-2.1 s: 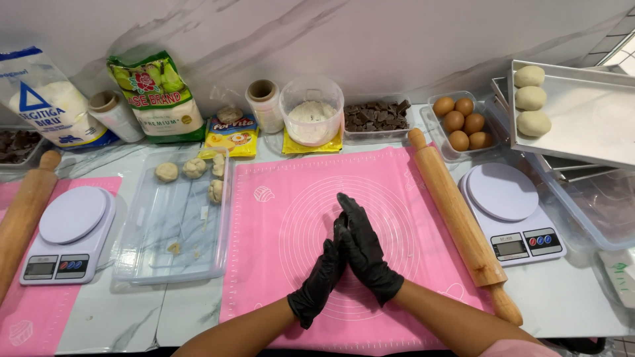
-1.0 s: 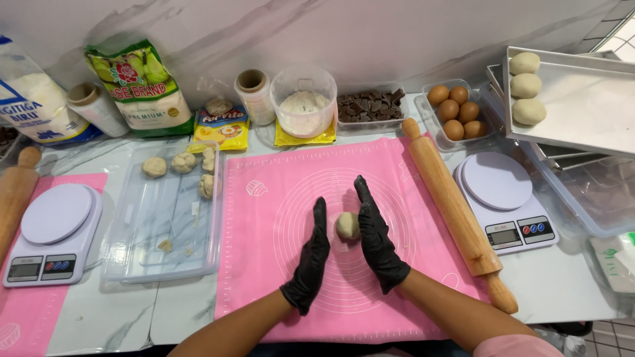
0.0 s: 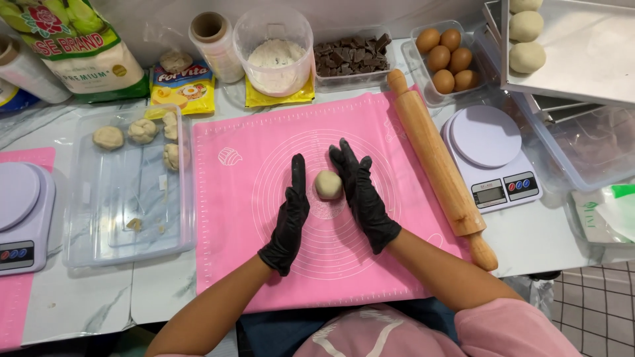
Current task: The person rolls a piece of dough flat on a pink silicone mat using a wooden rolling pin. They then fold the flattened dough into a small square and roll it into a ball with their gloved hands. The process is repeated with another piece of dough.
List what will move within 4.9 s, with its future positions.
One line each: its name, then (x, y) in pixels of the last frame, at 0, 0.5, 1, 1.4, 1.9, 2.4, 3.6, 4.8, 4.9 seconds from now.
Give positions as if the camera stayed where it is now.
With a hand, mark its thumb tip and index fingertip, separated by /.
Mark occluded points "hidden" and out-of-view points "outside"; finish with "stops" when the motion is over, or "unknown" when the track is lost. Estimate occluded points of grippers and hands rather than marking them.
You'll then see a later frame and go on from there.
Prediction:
dough ball: (328, 184) (333, 188) (334, 192) (336, 189) (334, 191) (325, 195) (321, 199) (333, 203) (333, 204)
left hand: (301, 190)/(315, 167) (311, 200)/(329, 179) (318, 200)/(326, 179) (345, 211)/(336, 180) (339, 217)/(332, 174) (308, 195)/(301, 157) (292, 171)/(281, 145) (301, 197)/(319, 172) (309, 193)/(326, 177)
right hand: (361, 155)/(341, 137) (351, 160)/(326, 143) (351, 163)/(323, 151) (353, 161)/(328, 143) (366, 159)/(340, 141) (312, 208)/(305, 169) (314, 217)/(305, 208) (362, 163)/(349, 141) (352, 167)/(338, 147)

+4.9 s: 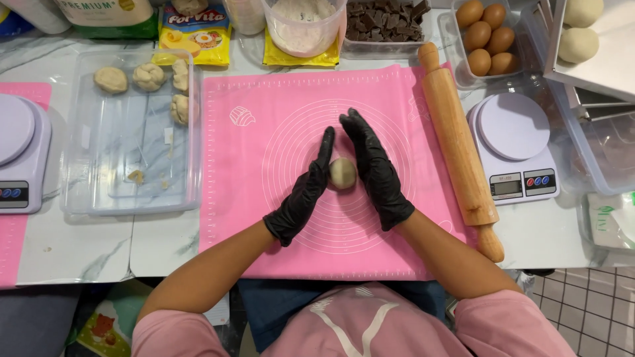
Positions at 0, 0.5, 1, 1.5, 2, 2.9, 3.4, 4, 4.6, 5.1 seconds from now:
dough ball: (342, 174) (333, 169) (337, 174) (330, 170) (328, 164) (333, 167) (340, 168) (340, 170) (334, 165) (337, 170)
left hand: (319, 159)/(339, 144) (312, 117)/(313, 91) (299, 121)/(298, 98) (308, 125)/(305, 103) (311, 130)/(304, 104) (300, 136)/(313, 113) (326, 159)/(328, 140) (354, 189)/(339, 126) (303, 123)/(281, 88) (295, 123)/(281, 92)
right hand: (367, 137)/(354, 114) (320, 178)/(319, 135) (332, 191)/(323, 159) (321, 185)/(311, 154) (319, 183)/(311, 157) (325, 180)/(314, 147) (381, 121)/(350, 109) (342, 148)/(336, 128) (325, 181)/(311, 156) (318, 194)/(303, 162)

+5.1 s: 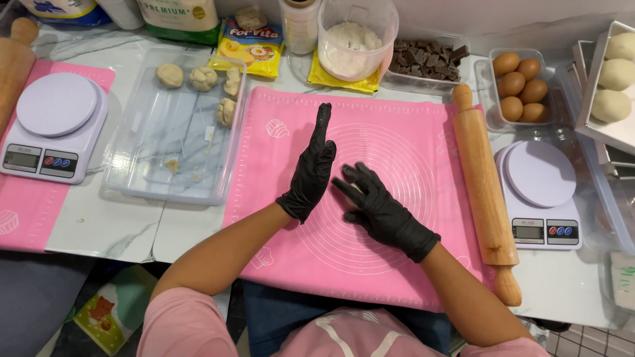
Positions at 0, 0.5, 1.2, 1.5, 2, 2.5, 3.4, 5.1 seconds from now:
dough ball: (367, 190) (370, 195) (372, 190) (370, 189) (375, 189) (375, 192) (359, 193) (352, 197)
left hand: (339, 139)/(330, 110) (379, 185)/(371, 154) (374, 186)/(372, 163) (354, 176)/(355, 149) (369, 188)/(373, 164) (339, 171)/(348, 145) (312, 143)/(321, 115) (312, 137)/(329, 116)
right hand: (346, 210)/(337, 177) (409, 169)/(398, 148) (407, 168)/(397, 145) (408, 167)/(394, 145) (395, 164)/(388, 140) (402, 169)/(398, 144) (345, 205)/(353, 175) (339, 212)/(335, 201)

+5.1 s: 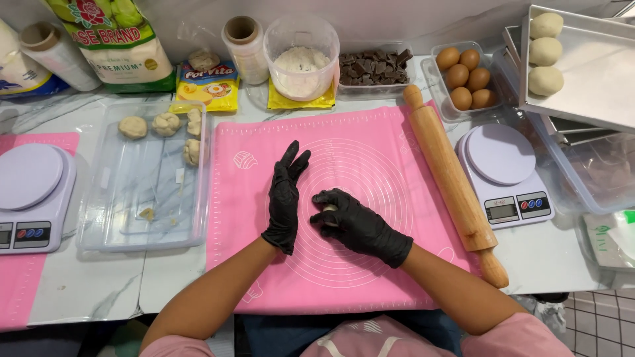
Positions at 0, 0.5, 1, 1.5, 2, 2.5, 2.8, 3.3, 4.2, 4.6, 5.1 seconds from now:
dough ball: (329, 213) (332, 215) (329, 217) (328, 219) (336, 215) (338, 214) (340, 211) (340, 206) (344, 213) stops
left hand: (277, 164)/(290, 141) (283, 166)/(298, 147) (282, 167)/(298, 148) (282, 167)/(299, 149) (281, 168)/(297, 149) (310, 182)/(321, 161) (327, 194)/(330, 175) (331, 189)/(333, 170) (276, 147)/(269, 138) (246, 133)/(240, 124) (239, 127)/(236, 125)
right hand: (319, 230)/(313, 220) (319, 227)/(307, 218) (315, 230)/(307, 221) (315, 235)/(308, 227) (319, 222)/(311, 208) (380, 178)/(364, 161) (372, 177)/(358, 160) (369, 187)/(355, 168) (414, 174)/(424, 144) (423, 182)/(449, 136) (405, 156)/(446, 121)

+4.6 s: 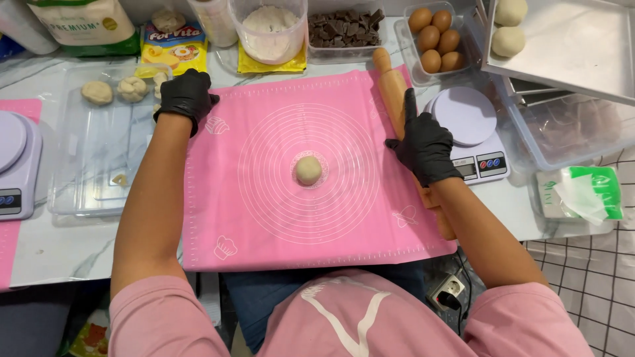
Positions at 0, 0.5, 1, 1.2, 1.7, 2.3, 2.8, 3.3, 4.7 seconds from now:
pink silicone mat: (309, 171) (307, 170) (308, 164) (307, 165) (311, 154) (312, 157) (310, 160) (308, 155) (315, 156)
wooden rolling pin: (411, 137) (409, 137) (407, 136) (411, 144) (413, 125) (414, 132) (414, 131) (411, 125) (418, 114)
left hand: (214, 95)/(207, 85) (207, 89)/(204, 87) (199, 81)/(203, 79) (202, 80)/(209, 79) (199, 71)/(207, 71) (228, 76)/(223, 72) (218, 68)/(221, 64) (208, 59)/(212, 61) (203, 68)/(209, 50)
right hand: (390, 141)/(413, 93) (370, 114)/(411, 79) (370, 105)/(408, 63) (383, 109)/(412, 65) (384, 93)/(416, 42) (390, 88)/(414, 45) (384, 95)/(421, 48) (401, 81)/(416, 41) (372, 184)/(369, 142)

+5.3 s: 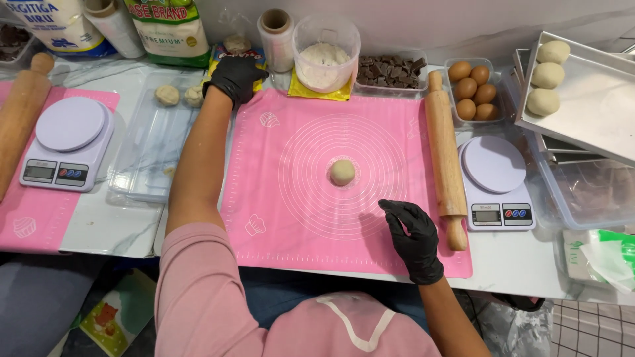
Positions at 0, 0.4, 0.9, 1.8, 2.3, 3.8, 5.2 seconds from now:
left hand: (255, 89)/(268, 76) (248, 64)/(254, 61) (300, 156)/(304, 147) (306, 154)/(310, 144) (305, 154)/(312, 133) (306, 154)/(312, 132) (308, 152)/(318, 128)
right hand: (391, 212)/(383, 203) (388, 212)/(382, 204) (378, 211)/(378, 205) (335, 183)/(330, 155) (333, 185)/(329, 155) (330, 180)/(324, 161) (333, 170)/(331, 152)

